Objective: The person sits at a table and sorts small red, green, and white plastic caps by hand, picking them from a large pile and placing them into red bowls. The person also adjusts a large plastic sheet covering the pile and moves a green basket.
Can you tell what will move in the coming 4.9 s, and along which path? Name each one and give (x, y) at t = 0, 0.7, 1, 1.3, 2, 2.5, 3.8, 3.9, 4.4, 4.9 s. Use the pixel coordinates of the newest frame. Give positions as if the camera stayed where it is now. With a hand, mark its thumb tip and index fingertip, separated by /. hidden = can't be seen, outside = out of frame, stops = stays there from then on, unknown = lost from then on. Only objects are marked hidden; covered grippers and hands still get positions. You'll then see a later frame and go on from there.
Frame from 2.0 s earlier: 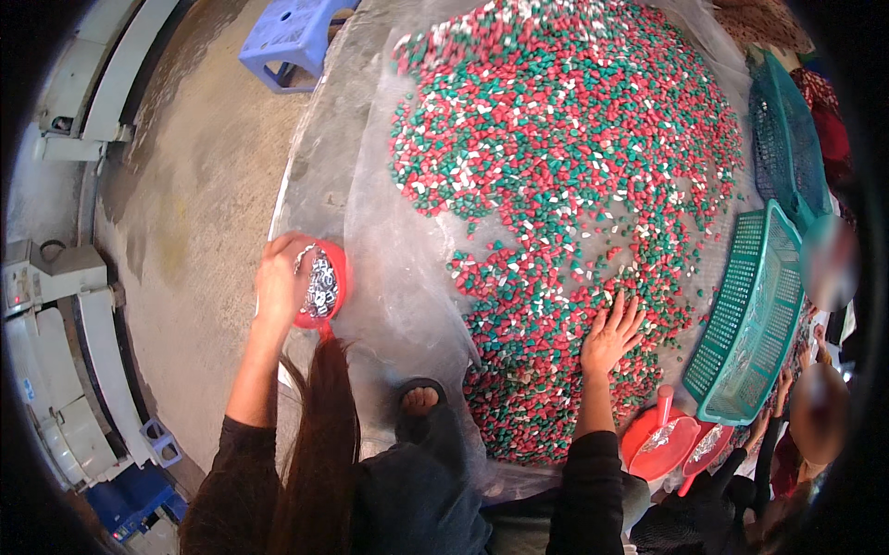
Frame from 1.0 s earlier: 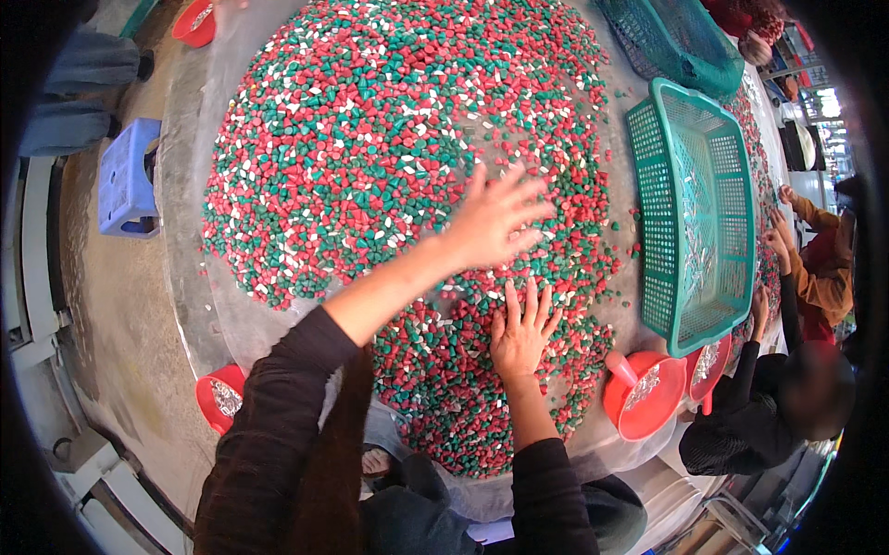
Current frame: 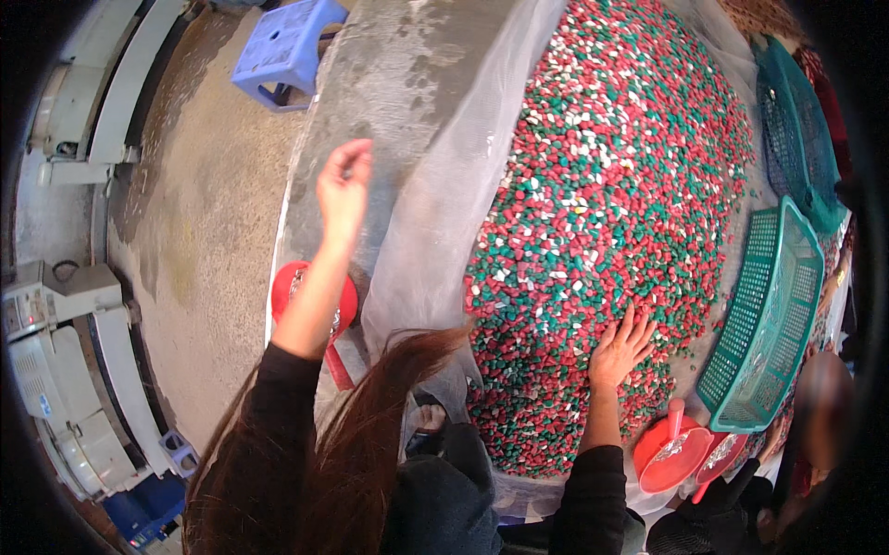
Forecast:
translucent white mesh sheet: (451, 236) (451, 236) (451, 236) (451, 236) (451, 236) (451, 236) (564, 352) (554, 348) (525, 299) (523, 276)
red scoop of metal buckles: (672, 452) (672, 452) (672, 452) (672, 452) (672, 452) (672, 452) (661, 459) (660, 458) (670, 470) (657, 472)
left hand: (374, 159)/(375, 151) (365, 134)/(353, 138) (345, 118)/(344, 133) (535, 162)/(525, 152) (347, 170)/(345, 164) (349, 142)/(345, 139) (606, 447)/(611, 433) (599, 453)/(603, 441) (611, 474)/(612, 462) (612, 469)/(623, 449)
right hand: (613, 323)/(633, 304) (613, 321)/(634, 304) (610, 321)/(631, 302) (614, 320)/(636, 300) (612, 324)/(636, 302) (615, 379)/(629, 368) (647, 479)/(653, 480) (641, 473)/(650, 474) (601, 467)/(610, 453) (508, 509)/(501, 501)

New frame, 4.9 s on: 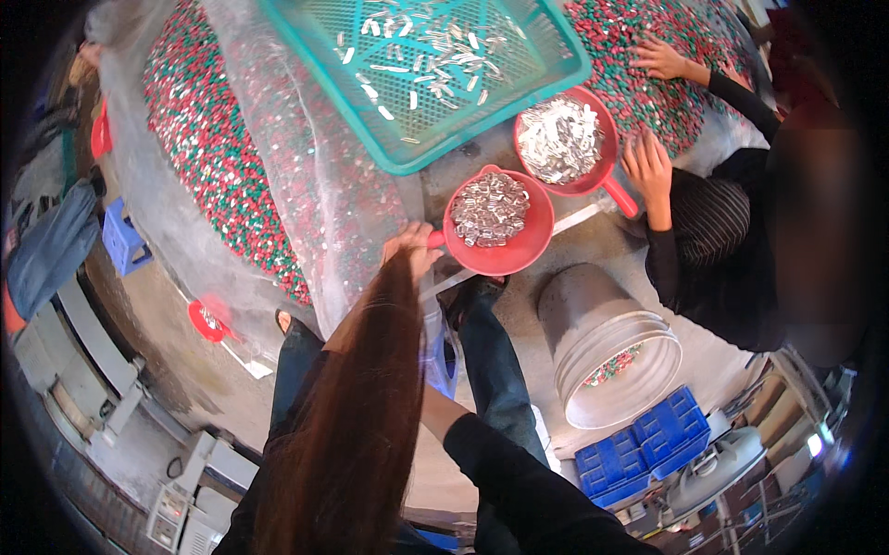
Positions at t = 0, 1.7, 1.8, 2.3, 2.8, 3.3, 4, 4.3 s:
translucent white mesh sheet: (306, 187) (327, 270) (324, 268) (279, 212) (222, 225) (81, 327) (201, 259) (192, 225)
red scoop of metal buckles: (497, 222) (486, 236) stops
pile of red, green and white pieces: (229, 160) (320, 177) (315, 174) (256, 138) (244, 127) (191, 104) (220, 104) (220, 104)
left hand: (437, 255)/(430, 231) (306, 366)/(304, 363) (315, 378)/(314, 372) (320, 371)/(315, 366) (295, 406)/(290, 399) (136, 475)/(141, 464) (269, 479)/(261, 453) (307, 445)/(306, 422)
right hand: (368, 349)/(369, 345) (485, 363)/(489, 346) (489, 362)/(494, 348) (483, 355)/(503, 314) (478, 375)/(502, 348) unknown

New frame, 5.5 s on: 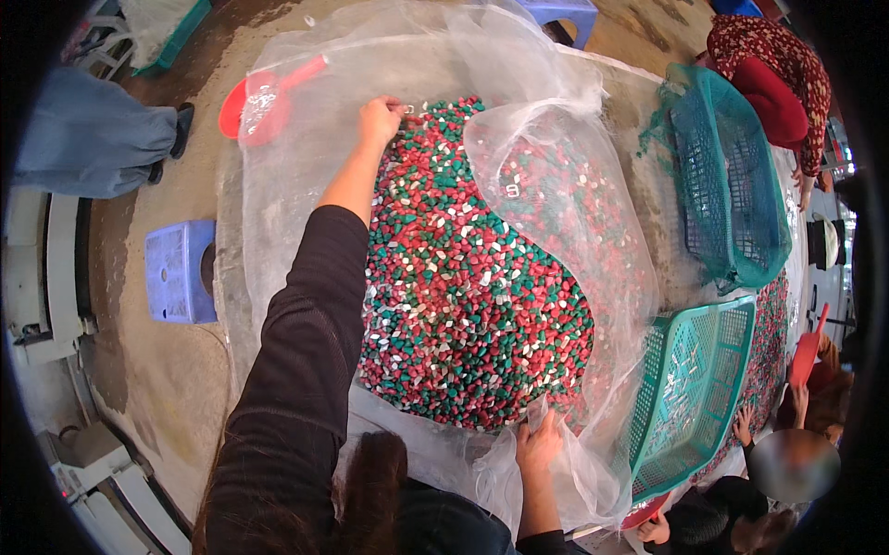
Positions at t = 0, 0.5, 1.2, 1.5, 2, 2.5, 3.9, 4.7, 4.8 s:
translucent white mesh sheet: (486, 264) (491, 271) (476, 289) (453, 310) (447, 331) (458, 406) (502, 346) (475, 347) (474, 351)
pile of red, green and white pieces: (472, 284) (472, 284) (472, 284) (472, 284) (472, 284) (472, 284) (493, 259) (486, 270) (486, 270)
left hand: (406, 107)/(396, 102) (440, 125)/(445, 120) (508, 186)/(505, 178) (381, 264)/(385, 257) (288, 516)/(290, 512) (316, 420)/(320, 404) (527, 256)/(521, 228) (436, 246)/(442, 238) (464, 261)/(467, 253)
right hand: (524, 427)/(541, 419) (520, 430)/(542, 415) (524, 416)/(546, 403) (530, 403)/(556, 384) (536, 384)/(555, 354) (579, 431)/(602, 394) (659, 359)/(691, 329) (661, 352)/(679, 328) (661, 350)/(679, 325)

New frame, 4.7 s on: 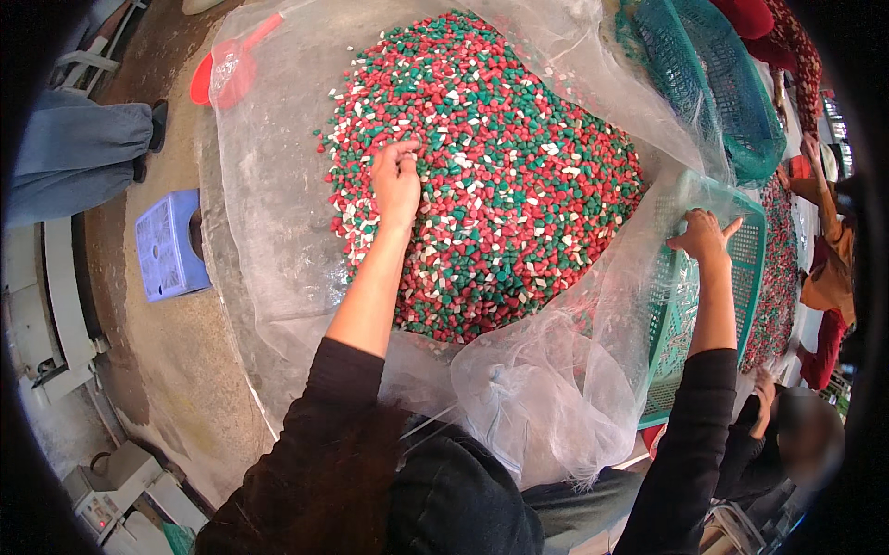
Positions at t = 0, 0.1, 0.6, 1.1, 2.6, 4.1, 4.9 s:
translucent white mesh sheet: (472, 264) (472, 268) (469, 259) (464, 269) (474, 294) (556, 491) (612, 537)
left hand: (410, 156)/(416, 148) (442, 166)/(444, 159) (557, 289)/(565, 266) (489, 232)/(488, 217) (460, 218)/(461, 197) outside outside
right hand: (671, 250)/(687, 225) (671, 248)/(686, 222) (675, 246)/(690, 214) (674, 246)/(690, 215) (674, 242)/(688, 212) (665, 537)/(664, 526) outside/(661, 547)

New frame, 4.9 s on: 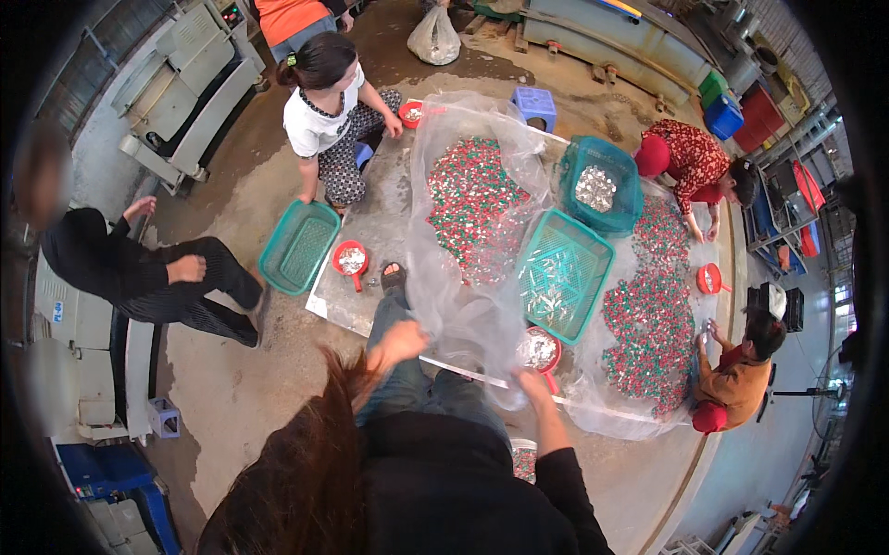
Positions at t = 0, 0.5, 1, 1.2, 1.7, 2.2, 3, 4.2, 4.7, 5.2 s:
translucent white mesh sheet: (472, 250) (460, 236) (475, 233) (474, 230) (475, 240) (489, 237) (491, 232) (481, 245) (473, 231) (478, 268)
pile of red, green and white pieces: (472, 201) (472, 201) (472, 201) (472, 201) (472, 201) (472, 201) (472, 201) (472, 201) (475, 205) (471, 238)
left hand: (425, 337)/(415, 336) (473, 358)/(472, 345) (392, 342)/(396, 347) (382, 324)/(382, 327) (369, 349)/(371, 348) (349, 342)/(354, 342) (360, 326)/(365, 327) (379, 336)/(377, 334) (440, 344)/(441, 346) (380, 328)/(366, 329)
right hand: (509, 368)/(507, 370) (491, 335)/(499, 334) (507, 321)/(518, 315) (495, 356)/(510, 350) (473, 370)/(482, 366) (470, 361)/(474, 356) (459, 358)/(463, 360) (479, 369)/(488, 361) (451, 369)/(465, 376) (534, 409)/(536, 409)

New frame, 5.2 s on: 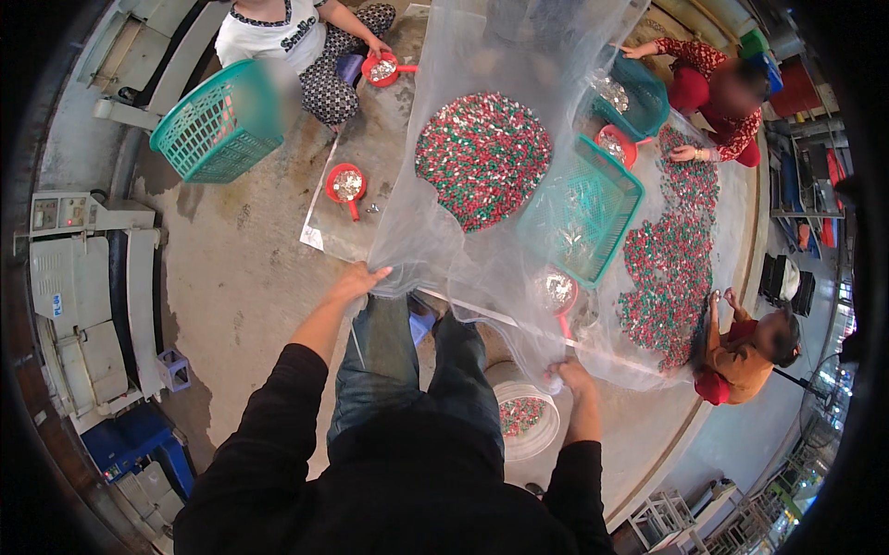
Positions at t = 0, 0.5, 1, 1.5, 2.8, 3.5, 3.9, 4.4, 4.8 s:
translucent white mesh sheet: (493, 201) (478, 199) (472, 154) (473, 134) (495, 186) (493, 188) stops
pile of red, green and white pieces: (483, 157) (480, 161) (467, 153) (464, 150) (484, 166) stops
left hand: (379, 272)/(363, 270) (350, 288)/(344, 284) (377, 281)/(359, 257) (381, 281)/(361, 255) (395, 285)/(379, 270) (395, 282)/(378, 269) (393, 286)/(378, 273) (394, 277)/(377, 264) (389, 264)/(371, 255)
right hand: (546, 367)/(547, 364) (537, 373)/(540, 371) (494, 215)/(509, 178) (486, 167)/(482, 142) (536, 347)/(552, 346) (524, 341)/(538, 338) (520, 343)/(533, 341) stops

